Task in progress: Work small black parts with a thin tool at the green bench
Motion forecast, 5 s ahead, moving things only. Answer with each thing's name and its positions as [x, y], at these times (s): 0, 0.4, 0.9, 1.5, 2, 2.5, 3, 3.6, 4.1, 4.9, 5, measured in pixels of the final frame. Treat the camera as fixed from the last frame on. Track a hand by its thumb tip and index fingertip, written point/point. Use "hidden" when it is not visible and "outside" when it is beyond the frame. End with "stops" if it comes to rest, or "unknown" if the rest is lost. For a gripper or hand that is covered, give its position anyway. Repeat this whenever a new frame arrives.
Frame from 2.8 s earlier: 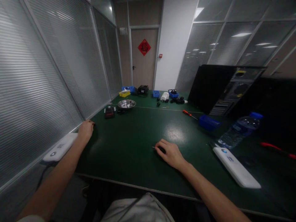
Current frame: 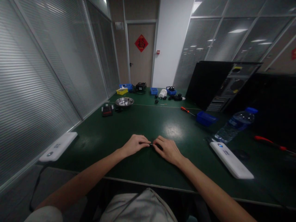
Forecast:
small black part: [147, 144] [148, 143] [146, 144] [128, 130] [91, 122] [89, 122] [89, 123] [89, 124] [107, 125] [145, 142] [146, 142]
left hand: [150, 145]/[152, 144] [148, 141]/[151, 140] [149, 146]/[152, 143] [126, 133]/[130, 130] [91, 123]/[92, 121] [89, 123]/[91, 122] [89, 123]/[91, 123] [89, 124]/[90, 123] [107, 126]/[111, 124] [148, 144]/[150, 141] [148, 144]/[151, 142]

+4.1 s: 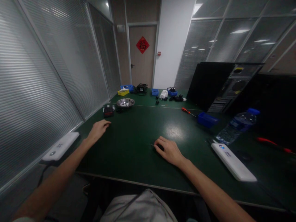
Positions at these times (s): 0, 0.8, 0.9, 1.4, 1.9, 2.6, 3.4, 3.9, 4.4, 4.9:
small black part: [108, 125] [146, 142] [146, 143] [146, 143] [146, 144] [146, 142] [147, 145] [142, 137] [96, 124] [91, 123]
left hand: [109, 126]/[112, 125] [149, 145]/[151, 142] [149, 145]/[152, 142] [149, 145]/[151, 144] [150, 146]/[152, 145] [150, 145]/[151, 143] [151, 149]/[153, 145] [142, 140]/[145, 137] [97, 124]/[98, 122] [93, 123]/[94, 122]

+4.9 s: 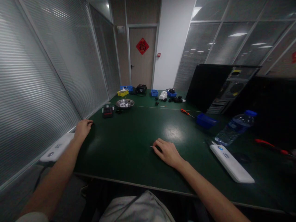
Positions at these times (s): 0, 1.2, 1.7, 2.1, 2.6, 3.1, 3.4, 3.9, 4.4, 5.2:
thin black tool with metal tip: [158, 148] [158, 148] [158, 148] [158, 147] [162, 144] stops
small black part: [90, 124] [90, 124] [96, 124] [137, 138] [144, 144] [151, 156] [139, 142] [97, 125] stops
left hand: [92, 123]/[94, 123] [90, 123]/[92, 122] [97, 124]/[98, 123] [139, 140]/[142, 136] [147, 147]/[151, 144] [155, 161]/[161, 160] [138, 144]/[142, 142] [100, 125]/[101, 124] stops
right hand: [154, 148]/[154, 148] [155, 148]/[155, 148] [155, 148]/[155, 148] [155, 148]/[155, 148] [159, 144]/[159, 145] stops

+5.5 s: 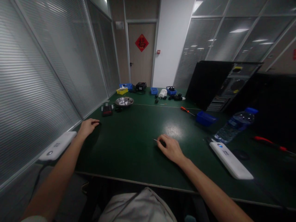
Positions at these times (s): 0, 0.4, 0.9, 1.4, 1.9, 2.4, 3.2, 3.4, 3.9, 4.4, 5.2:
thin black tool with metal tip: [161, 142] [162, 143] [162, 142] [162, 143] [161, 143] [159, 146] [156, 147] [156, 147] [156, 147] [157, 147] [160, 144]
small black part: [98, 123] [97, 123] [97, 123] [98, 123] [124, 130] [144, 142] [144, 144] [145, 145] [147, 145] [147, 146] [140, 140]
left hand: [98, 123]/[99, 122] [99, 123]/[101, 122] [98, 123]/[100, 122] [99, 124]/[101, 122] [125, 132]/[128, 128] [146, 146]/[150, 137] [148, 147]/[150, 144] [148, 148]/[150, 145] [145, 140]/[146, 139] [142, 137]/[143, 135] [141, 143]/[144, 141]
right hand: [159, 141]/[158, 143] [158, 142]/[158, 143] [158, 142]/[158, 143] [158, 142]/[158, 143] [158, 143]/[158, 144] [156, 145]/[156, 146] [153, 147]/[153, 147] [153, 147]/[152, 147] [153, 147]/[153, 148] [154, 146]/[153, 146] [156, 143]/[156, 144]

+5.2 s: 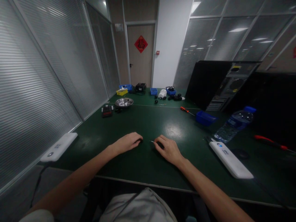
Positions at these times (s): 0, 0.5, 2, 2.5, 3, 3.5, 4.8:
small black part: [139, 141] [98, 124] [91, 122] [92, 123] [94, 123] [147, 143] [145, 143]
left hand: [140, 143]/[144, 141] [100, 125]/[102, 123] [92, 122]/[94, 121] [92, 123]/[95, 122] [94, 123]/[95, 123] [151, 149]/[151, 146] [149, 145]/[151, 144]

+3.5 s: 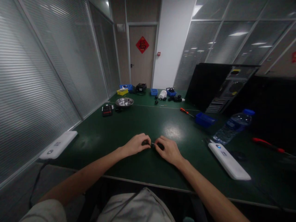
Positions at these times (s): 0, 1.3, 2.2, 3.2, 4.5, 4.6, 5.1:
small black part: [147, 143] [145, 143] [147, 143] [134, 132] [95, 123] [93, 122] [91, 122]
left hand: [151, 149]/[151, 146] [149, 145]/[151, 144] [146, 140]/[148, 140] [133, 135]/[136, 132] unknown

